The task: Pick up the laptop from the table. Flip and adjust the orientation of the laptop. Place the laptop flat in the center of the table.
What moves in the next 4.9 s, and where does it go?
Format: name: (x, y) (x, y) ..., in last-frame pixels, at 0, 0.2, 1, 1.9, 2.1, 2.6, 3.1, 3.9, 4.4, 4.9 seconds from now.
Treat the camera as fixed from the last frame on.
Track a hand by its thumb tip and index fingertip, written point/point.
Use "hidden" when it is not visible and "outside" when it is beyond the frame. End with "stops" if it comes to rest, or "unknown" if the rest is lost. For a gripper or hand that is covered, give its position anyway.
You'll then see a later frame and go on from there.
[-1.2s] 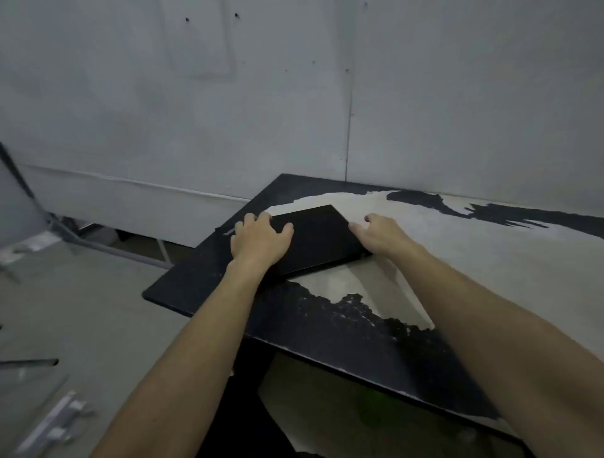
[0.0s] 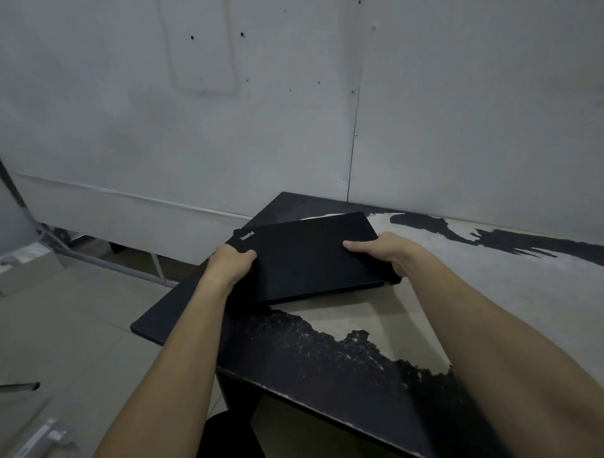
black laptop: (307, 259) (331, 252) (375, 211) (428, 285) (446, 296) (446, 257) (452, 217) (471, 222) (465, 239) (464, 254)
left hand: (253, 253)/(246, 259) (274, 248)/(261, 249) (328, 185)/(305, 182) (389, 209)/(382, 204) (416, 211)/(412, 204) (430, 203)/(430, 212) (383, 187)/(387, 183) (404, 205)/(397, 194) (408, 222)/(391, 217) (412, 237)/(401, 234)
right hand: (339, 245)/(356, 255) (369, 239)/(373, 242) (419, 231)/(426, 236) (436, 178)/(433, 176) (423, 213)/(443, 219) (500, 186)/(501, 212) (543, 179)/(529, 207) (549, 216)/(545, 235) (523, 243)/(539, 244) (516, 258)/(528, 264)

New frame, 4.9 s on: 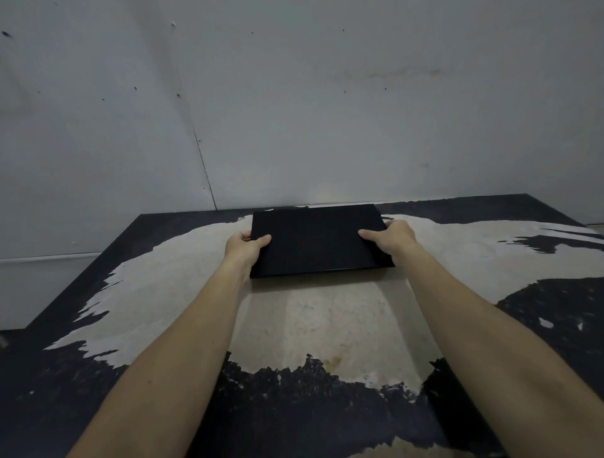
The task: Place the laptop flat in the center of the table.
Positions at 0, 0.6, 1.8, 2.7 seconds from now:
black laptop: (318, 239) (319, 237) (320, 236) (319, 220)
left hand: (270, 236)/(262, 235) (275, 233)/(268, 233) (297, 260)/(297, 251) (296, 242)/(296, 237)
right hand: (357, 231)/(368, 233) (355, 229)/(371, 239) (346, 260)/(350, 241) (343, 239)/(346, 225)

